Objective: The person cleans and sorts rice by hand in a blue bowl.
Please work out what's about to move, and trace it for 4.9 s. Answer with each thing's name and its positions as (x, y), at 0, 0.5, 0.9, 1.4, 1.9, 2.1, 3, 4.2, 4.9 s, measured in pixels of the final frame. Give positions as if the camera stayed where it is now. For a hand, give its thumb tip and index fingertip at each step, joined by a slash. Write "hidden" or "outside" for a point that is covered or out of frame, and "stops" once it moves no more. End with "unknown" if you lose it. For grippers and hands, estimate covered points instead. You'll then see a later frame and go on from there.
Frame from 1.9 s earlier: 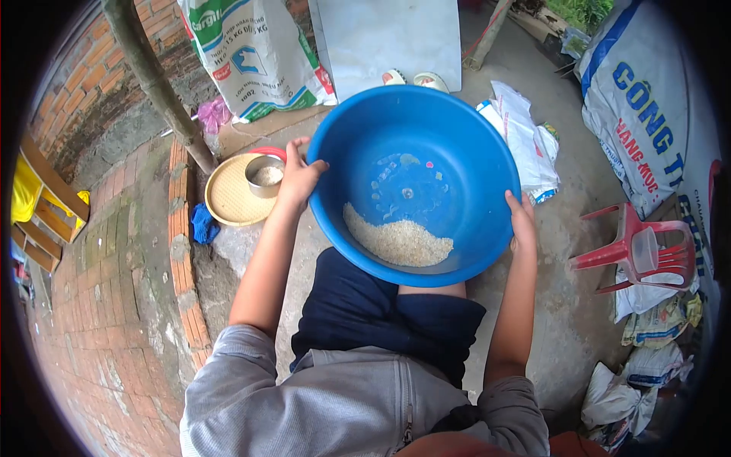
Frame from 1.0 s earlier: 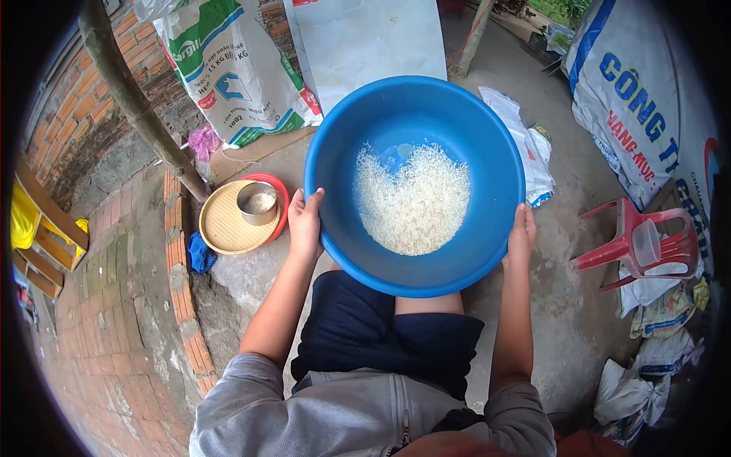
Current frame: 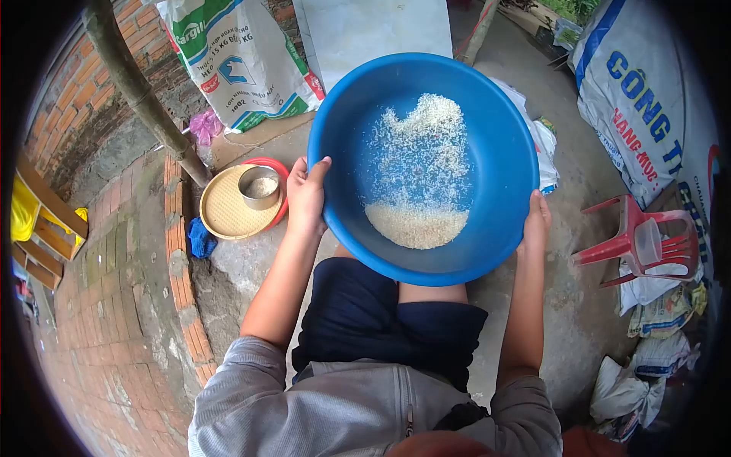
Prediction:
large blue plastic basin: (423, 169) (414, 193) (412, 198) (407, 197) (409, 196) (408, 196) (404, 189) (414, 195) (414, 197)
small stainless steel cup: (259, 186) (259, 186) (259, 186) (259, 186) (259, 186) (259, 186) (259, 186) (247, 163) (392, 121)
pile of white rice: (417, 194) (412, 223) (405, 233) (415, 225) (418, 213) (416, 215) (400, 210) (412, 214) (414, 221)
left hand: (325, 158)/(324, 162) (326, 185)/(322, 183) (321, 200)/(318, 192) (321, 199)/(317, 192) (320, 199)/(317, 192) (322, 199)/(317, 192) (318, 191)/(315, 180) (245, 184)/(227, 159) (358, 137)/(373, 91)
right hand: (537, 191)/(526, 186) (497, 175)/(501, 150) (383, 203)/(381, 184) (451, 190)/(448, 182) (435, 257)/(425, 260) (444, 208)/(443, 213) (505, 161)/(510, 138) (513, 183)/(524, 160) (513, 186)/(522, 161)

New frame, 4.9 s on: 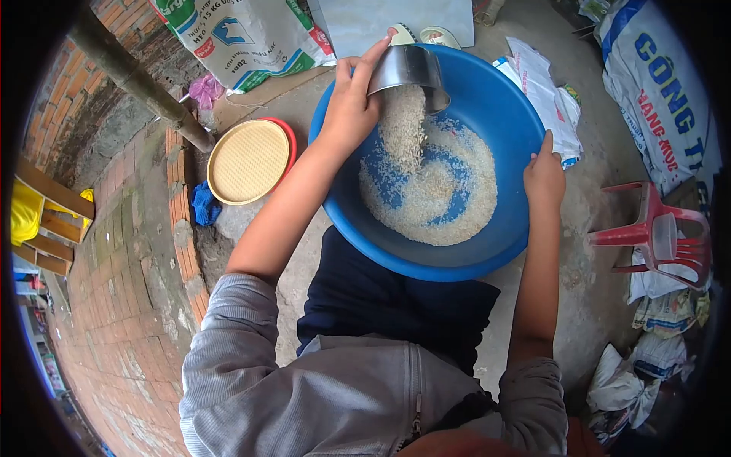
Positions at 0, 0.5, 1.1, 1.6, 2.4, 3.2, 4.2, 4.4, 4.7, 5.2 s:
large blue plastic basin: (429, 162) (426, 163) (424, 163) (428, 162) (429, 157) (432, 158) (438, 155) (447, 143) (455, 152) (458, 131)
small stainless steel cup: (407, 78) (412, 110) (419, 115) (254, 67) (256, 157) stops
pile of white rice: (429, 189) (428, 186) (424, 186) (420, 179) (430, 172) (427, 174) (437, 178) (443, 163) (455, 156) (459, 134)
left hand: (366, 96)/(383, 43) (375, 119)/(393, 67) (383, 118)/(424, 90) (257, 92)/(204, 84) (241, 95)/(248, 79) (391, 112)/(389, 116) (346, 126)/(350, 119) (333, 102)/(331, 91) (346, 105)/(352, 101) (338, 111)/(339, 97)
right hand: (539, 160)/(552, 133) (539, 155)/(552, 128) (535, 150)/(552, 127) (535, 155)/(549, 135) (543, 172)/(559, 144) (544, 172)/(563, 143) (539, 180)/(549, 170) (563, 184)/(570, 171) (569, 179)/(575, 166) (569, 189)/(567, 176)

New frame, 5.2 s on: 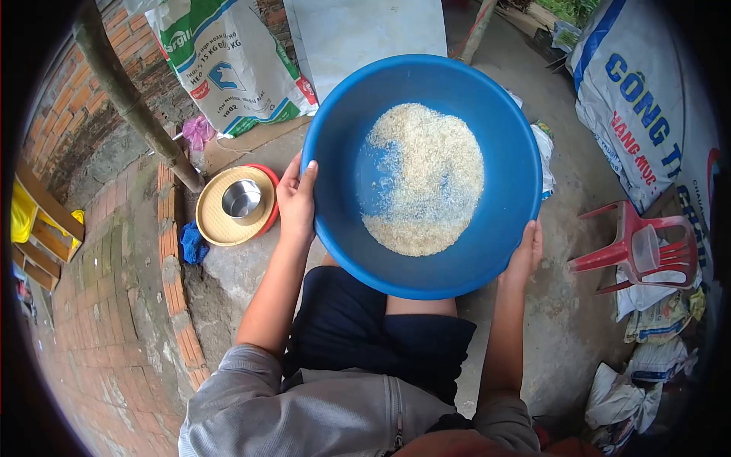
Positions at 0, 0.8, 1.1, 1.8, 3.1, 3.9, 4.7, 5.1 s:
large blue plastic basin: (421, 177) (404, 195) (401, 197) (398, 198) (396, 199) (409, 196) (425, 196) (424, 198)
pile of white rice: (423, 179) (396, 219) (395, 219) (394, 227) (399, 217) (407, 220) (418, 221) (416, 232)
left hand: (315, 162)/(317, 149) (307, 176)/(306, 164) (307, 181)/(302, 167) (307, 180)/(302, 166) (304, 186)/(298, 172) (373, 232)/(379, 194) (390, 213)/(374, 226) (409, 238)/(406, 250)
right hand: (532, 220)/(530, 208) (511, 224)/(517, 211) (467, 173)/(470, 155) (379, 197)/(376, 180) (390, 246)/(386, 244) (446, 176)/(456, 156) (449, 218)/(450, 221) (419, 243)/(421, 245)

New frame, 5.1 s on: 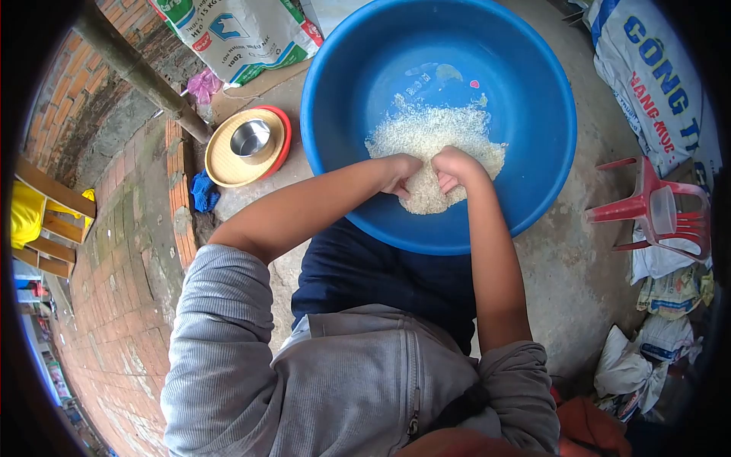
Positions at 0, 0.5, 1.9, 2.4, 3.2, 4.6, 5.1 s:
large blue plastic basin: (439, 123) (432, 119) (426, 111) (433, 107) (433, 102) (438, 113) (441, 114)
pile of white rice: (432, 158) (424, 170) (412, 177) (415, 174) (415, 163) (422, 153) (425, 151)
left hand: (424, 164)/(421, 178) (418, 105)/(420, 127) (390, 136)/(379, 132) (428, 139)/(429, 138) (408, 116)/(412, 114) (440, 222)/(473, 192) (436, 216)/(477, 192)
right hand: (435, 168)/(437, 172) (442, 104)/(436, 121) (449, 138)/(464, 155) (439, 161)/(436, 159) (453, 110)/(451, 110) (490, 211)/(494, 210) (568, 361)/(569, 380)

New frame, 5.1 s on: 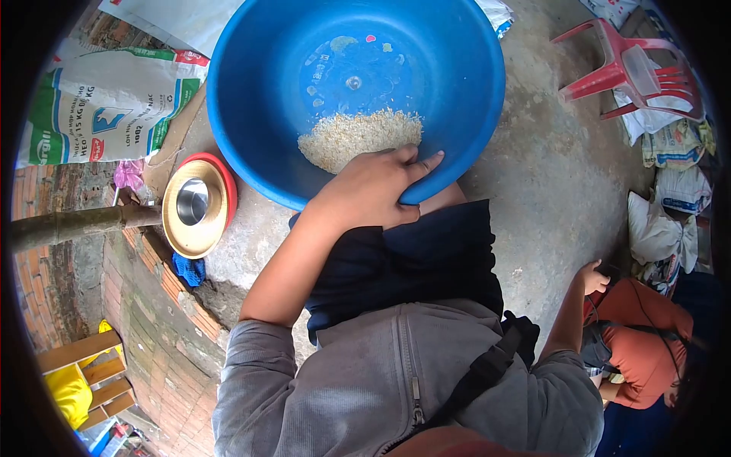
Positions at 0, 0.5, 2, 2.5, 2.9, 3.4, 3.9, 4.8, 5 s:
large blue plastic basin: (355, 85) (360, 83) (374, 84) (367, 84) (363, 85) (358, 86) (373, 79) (379, 82) (371, 79)
pile of white rice: (359, 138) (363, 136) (377, 144) (370, 146) (368, 147) (365, 149) (352, 143) (378, 147) (379, 144)
left hand: (407, 207)/(442, 155) (412, 205)/(445, 155) (413, 226)/(448, 173) (413, 229)/(446, 175) (412, 228)/(444, 175) (427, 224)/(443, 176) (313, 129)/(304, 110) (334, 109)/(331, 104) (349, 135)/(328, 118)
right hand: (601, 258)/(608, 276) (597, 271)/(600, 282) (567, 276)/(571, 283) (569, 275)/(570, 273) (577, 203)/(587, 211) (340, 89)/(351, 81) (361, 107)/(369, 103) (381, 70)/(381, 70) (415, 76)/(418, 71)

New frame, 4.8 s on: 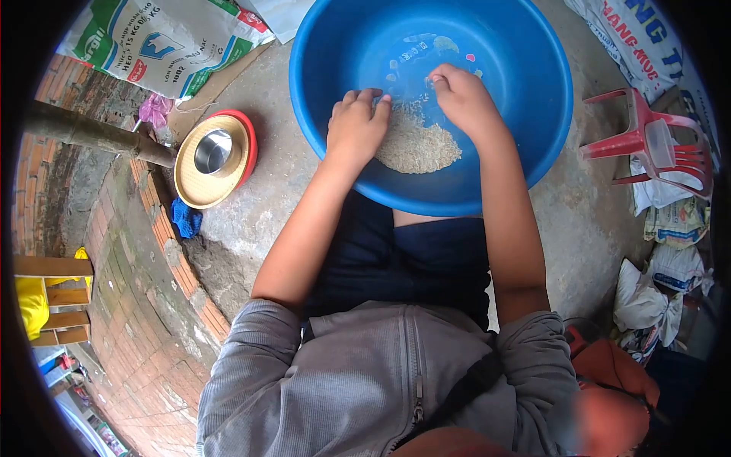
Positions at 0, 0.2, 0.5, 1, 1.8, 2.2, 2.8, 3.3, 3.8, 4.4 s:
large blue plastic basin: (431, 87) (422, 84) (426, 85) (421, 82) (411, 83) (421, 82) (420, 82) (404, 84) (413, 80) (412, 82)
pile of white rice: (413, 143) (413, 144) (408, 141) (404, 149) (400, 146) (395, 137) (410, 159) (407, 156) (405, 164) (401, 145)
left hand: (386, 97)/(382, 94) (389, 126)/(373, 107) (401, 137)/(379, 117) (400, 114)/(411, 118) (385, 117)/(369, 113) (389, 122)/(413, 119) (367, 84)/(370, 109) (357, 118)/(347, 115) (382, 115)/(394, 120) (365, 89)/(356, 102)
right hand: (436, 77)/(434, 78) (461, 93)/(463, 90) (432, 118)/(434, 114) (406, 108)/(400, 109) (417, 127)/(421, 135) (395, 122)/(416, 122) (444, 65)/(445, 98) (429, 125)/(439, 124) (392, 114)/(400, 131) (443, 55)/(449, 69)

